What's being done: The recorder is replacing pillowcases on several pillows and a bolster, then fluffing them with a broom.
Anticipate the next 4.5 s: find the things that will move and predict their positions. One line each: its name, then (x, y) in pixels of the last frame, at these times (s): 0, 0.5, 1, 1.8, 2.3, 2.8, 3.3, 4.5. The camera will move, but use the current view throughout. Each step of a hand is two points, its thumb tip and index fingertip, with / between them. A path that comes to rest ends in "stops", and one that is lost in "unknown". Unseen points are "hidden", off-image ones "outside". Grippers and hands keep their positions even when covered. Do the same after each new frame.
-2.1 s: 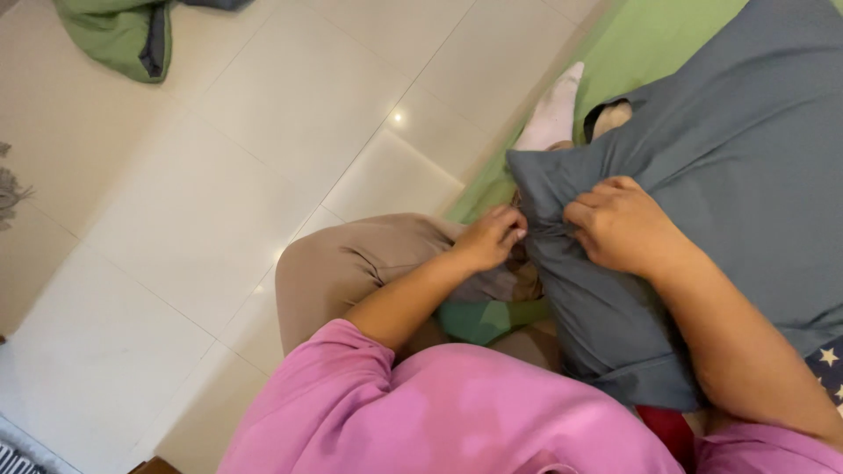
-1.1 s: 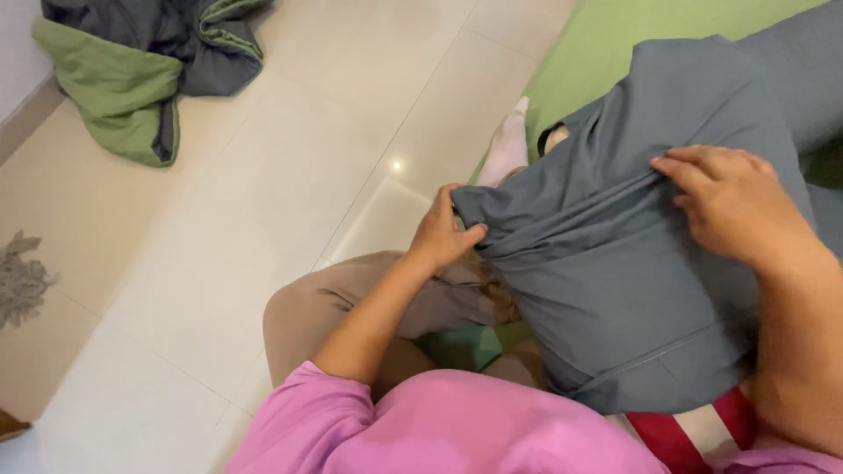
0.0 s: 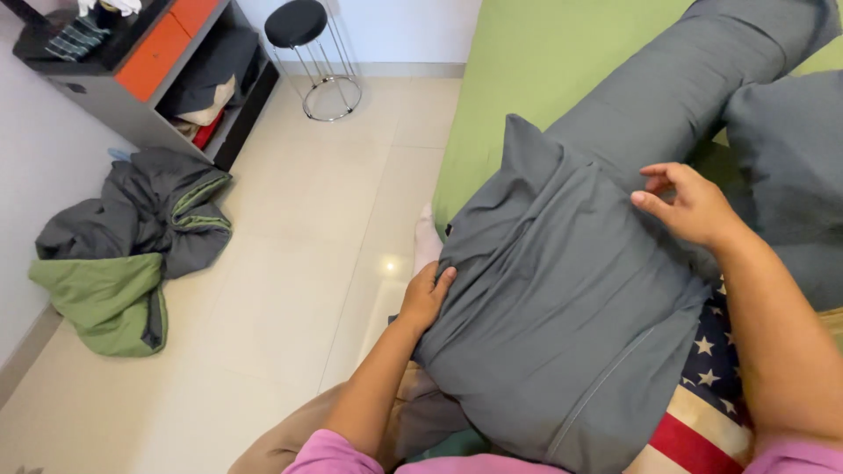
gray pillowcase: (560, 303) (560, 333) (554, 363) (542, 357) (541, 363) (535, 364) (534, 331) (542, 304)
American flag pillow: (698, 402) (718, 426) (711, 403) (743, 389) (741, 383) (747, 392) (737, 379) (718, 372)
left hand: (454, 272)/(446, 273) (494, 250)/(495, 217) (506, 267)/(501, 251) (505, 233)/(526, 229) (528, 239)/(525, 245) (546, 243)/(540, 243) (485, 205)/(497, 217) (495, 247)/(478, 230)
right hand: (635, 199)/(639, 177) (580, 243)/(583, 215) (555, 242)/(553, 228) (578, 300)/(559, 261) (572, 333)/(565, 298) (565, 342)/(551, 293) (574, 256)/(577, 253) (549, 290)/(541, 275)

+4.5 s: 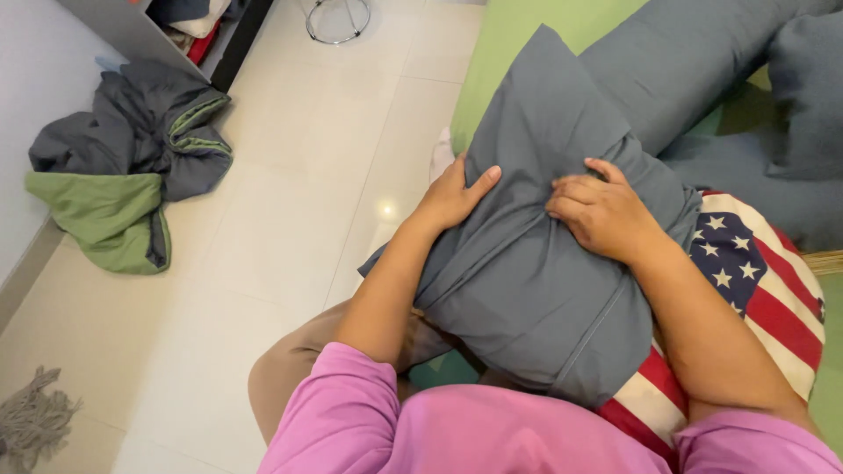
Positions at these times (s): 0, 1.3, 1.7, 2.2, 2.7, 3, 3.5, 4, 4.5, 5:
gray pillowcase: (547, 230) (469, 180) (472, 212) (514, 181) (482, 183) (501, 187) (428, 198) (456, 195) (414, 280) (278, 176)
American flag pillow: (724, 296) (623, 63) (649, 42) (647, 32) (644, 21) outside (613, 115) (618, 86) (478, 96) (333, 310)
left hand: (500, 170)/(480, 154) (390, 249)/(361, 231) (421, 321)/(404, 304) (383, 311)/(354, 300) (315, 286)/(305, 278) (236, 160)/(234, 157) (444, 306)/(414, 228) (433, 310)/(430, 244) (370, 158)/(393, 147) (130, 269)/(178, 241)
right hand: (557, 214)/(549, 198) (629, 37)/(659, 35) (487, 124)/(519, 97) unknown

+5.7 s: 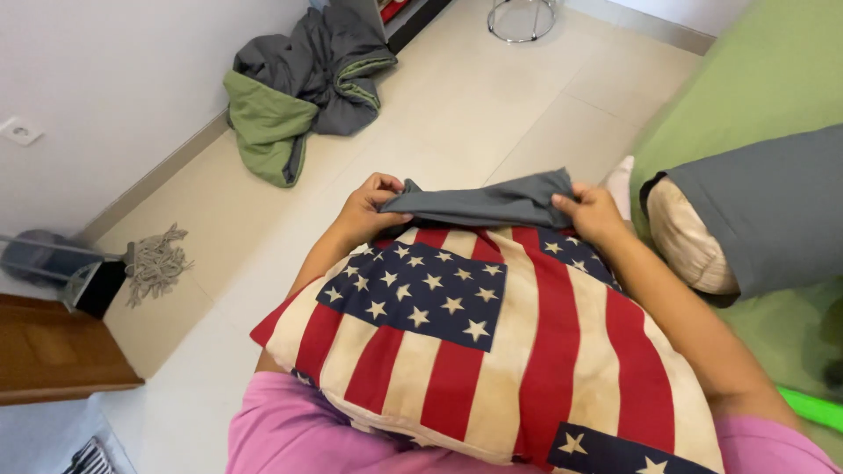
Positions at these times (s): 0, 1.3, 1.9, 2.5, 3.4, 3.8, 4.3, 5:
gray pillowcase: (481, 204) (454, 229) (417, 259) (361, 229) (780, 95) (784, 106) (795, 146) (784, 156)
American flag pillow: (487, 342) (465, 325) (436, 333) (511, 249) (744, 261) (730, 298) (709, 316) (703, 318)
left hand: (409, 224)/(407, 203) (316, 250)/(309, 235) (259, 300)/(263, 298) (503, 171)/(507, 171) (632, 248)/(629, 192) (646, 261)/(661, 235) (583, 198)/(608, 175) (578, 262)/(580, 279)
right hand: (557, 200)/(558, 188) (598, 245)/(577, 234) (569, 276)/(552, 266) (508, 312)/(515, 275) (719, 291)/(723, 283) (749, 194)/(747, 182) outside outside

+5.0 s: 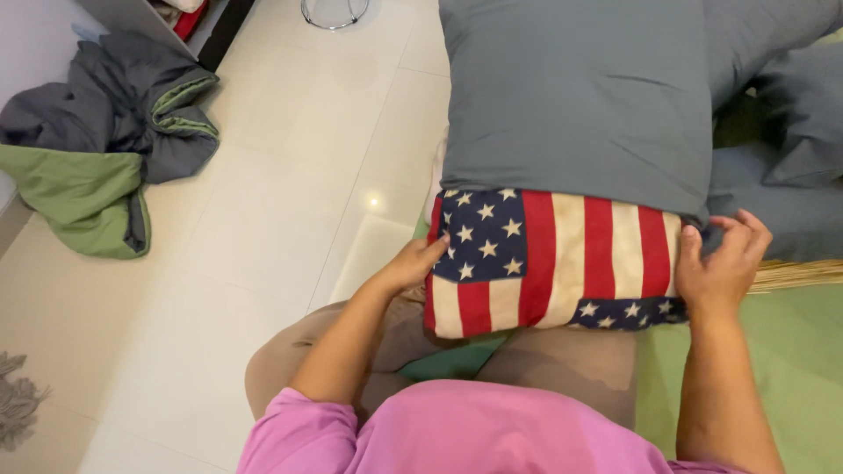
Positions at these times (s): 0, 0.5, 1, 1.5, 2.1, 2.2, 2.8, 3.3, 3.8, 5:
gray pillowcase: (580, 99) (579, 33) (526, 42) (558, 102) (569, 96) (575, 89) (566, 66) (586, 93) (600, 139) (571, 157)
American flag pillow: (560, 257) (612, 140) (581, 143) (585, 229) (553, 235) (570, 229) (567, 183) (587, 208) (567, 215) (576, 267)
left hand: (449, 237)/(458, 251) (567, 207)/(570, 162) (522, 253)/(513, 221) (534, 310)/(494, 281) (489, 271)/(455, 261) (486, 281)/(462, 264) (538, 207)/(563, 174) (558, 223)/(601, 213) (514, 271)/(499, 258) (488, 263)/(477, 213)
right hand: (685, 246)/(707, 232) (703, 167)/(722, 141) (636, 163)/(613, 118) (528, 275)/(520, 267) (597, 234)/(591, 218) (672, 223)/(687, 194) (615, 223)/(624, 199) (610, 295)/(625, 266) (693, 200)/(722, 217) (674, 196)/(661, 191)

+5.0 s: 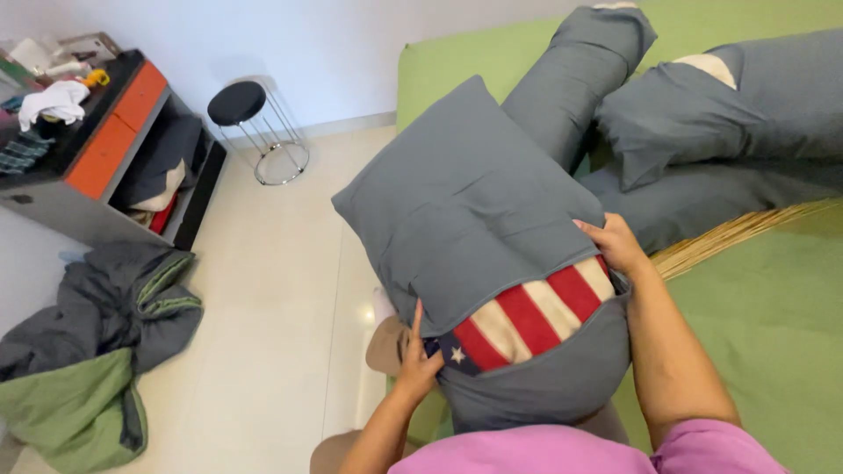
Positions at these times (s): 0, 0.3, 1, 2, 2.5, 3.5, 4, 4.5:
gray pillowcase: (481, 230) (499, 140) (555, 161) (545, 166) (569, 164) (549, 177) (549, 158) (556, 157)
American flag pillow: (527, 316) (552, 276) hidden hidden hidden hidden hidden hidden
stick broom with green handle: (731, 234) (731, 234) (731, 234) (728, 236) (736, 243) (537, 144) (444, 219) (448, 233)
left hand: (448, 341)/(423, 302) (491, 277)/(491, 252) (390, 162)/(360, 159) (409, 239)/(386, 223) (400, 251)/(421, 250) (417, 297)/(422, 294) (393, 283)/(407, 277) (430, 323)/(429, 309)
right hand: (575, 230)/(568, 229) (551, 187)/(556, 169) (627, 225)/(683, 204) (677, 258)/(701, 262) (687, 257)/(686, 255) (624, 253)/(621, 201) (581, 273)/(565, 221) (576, 253)/(547, 211)

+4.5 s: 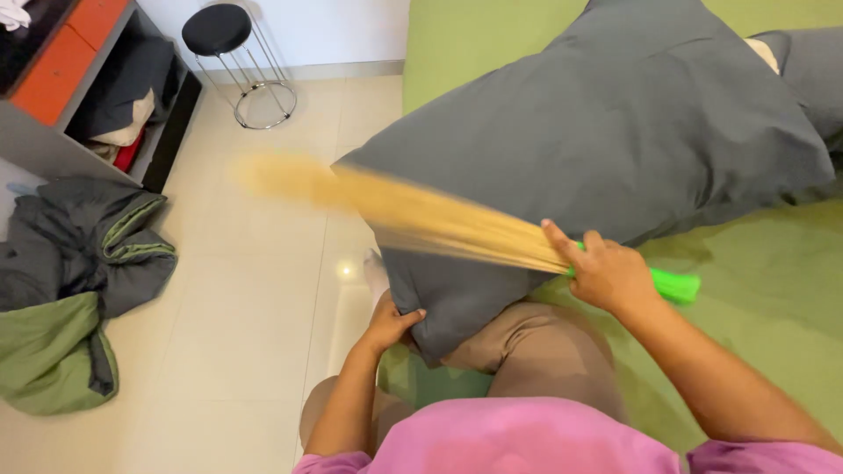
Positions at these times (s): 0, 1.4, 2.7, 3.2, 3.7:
gray pillowcase: (580, 151) (519, 185) (534, 152) (567, 228) (544, 235)
American flag pillow: hidden hidden hidden (817, 148) (694, 206)
stick broom with green handle: (454, 224) (663, 92) (803, 72) outside (465, 301)
left hand: (424, 314)/(422, 297) (422, 334)/(417, 325) (364, 281)/(327, 248) (309, 222)/(328, 205) (409, 300)/(411, 291)
right hand: (587, 261)/(565, 214) (682, 188)/(705, 168) (737, 123)/(755, 125) outside (591, 293)/(586, 271)

